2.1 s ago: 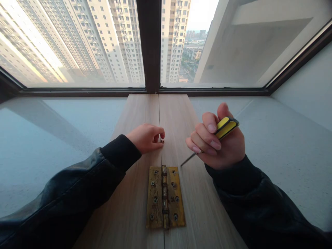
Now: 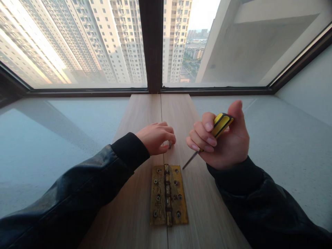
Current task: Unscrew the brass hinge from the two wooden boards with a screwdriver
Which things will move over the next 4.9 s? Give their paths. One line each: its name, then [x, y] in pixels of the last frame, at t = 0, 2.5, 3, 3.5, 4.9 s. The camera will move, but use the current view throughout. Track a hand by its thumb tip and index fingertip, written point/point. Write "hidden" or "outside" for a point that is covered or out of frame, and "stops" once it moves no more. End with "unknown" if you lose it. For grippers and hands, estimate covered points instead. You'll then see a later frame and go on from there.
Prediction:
yellow and black screwdriver: [212, 136] [206, 209] [196, 224] hidden hidden
small metal screw: [170, 145] [156, 147] stops
small metal screw: [179, 197] [162, 195] [161, 203] stops
left hand: [167, 145]/[173, 146] [126, 126]/[114, 137] stops

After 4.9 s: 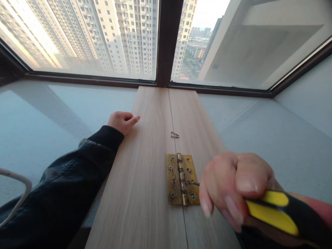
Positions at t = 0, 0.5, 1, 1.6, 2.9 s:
yellow and black screwdriver: [259, 206] [259, 206] [259, 206] [261, 197] [263, 183]

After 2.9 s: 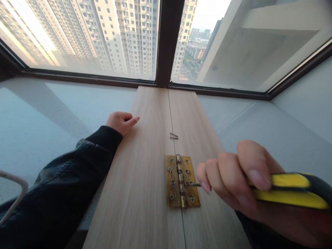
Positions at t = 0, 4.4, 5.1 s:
yellow and black screwdriver: [265, 189] [259, 182] [270, 176]

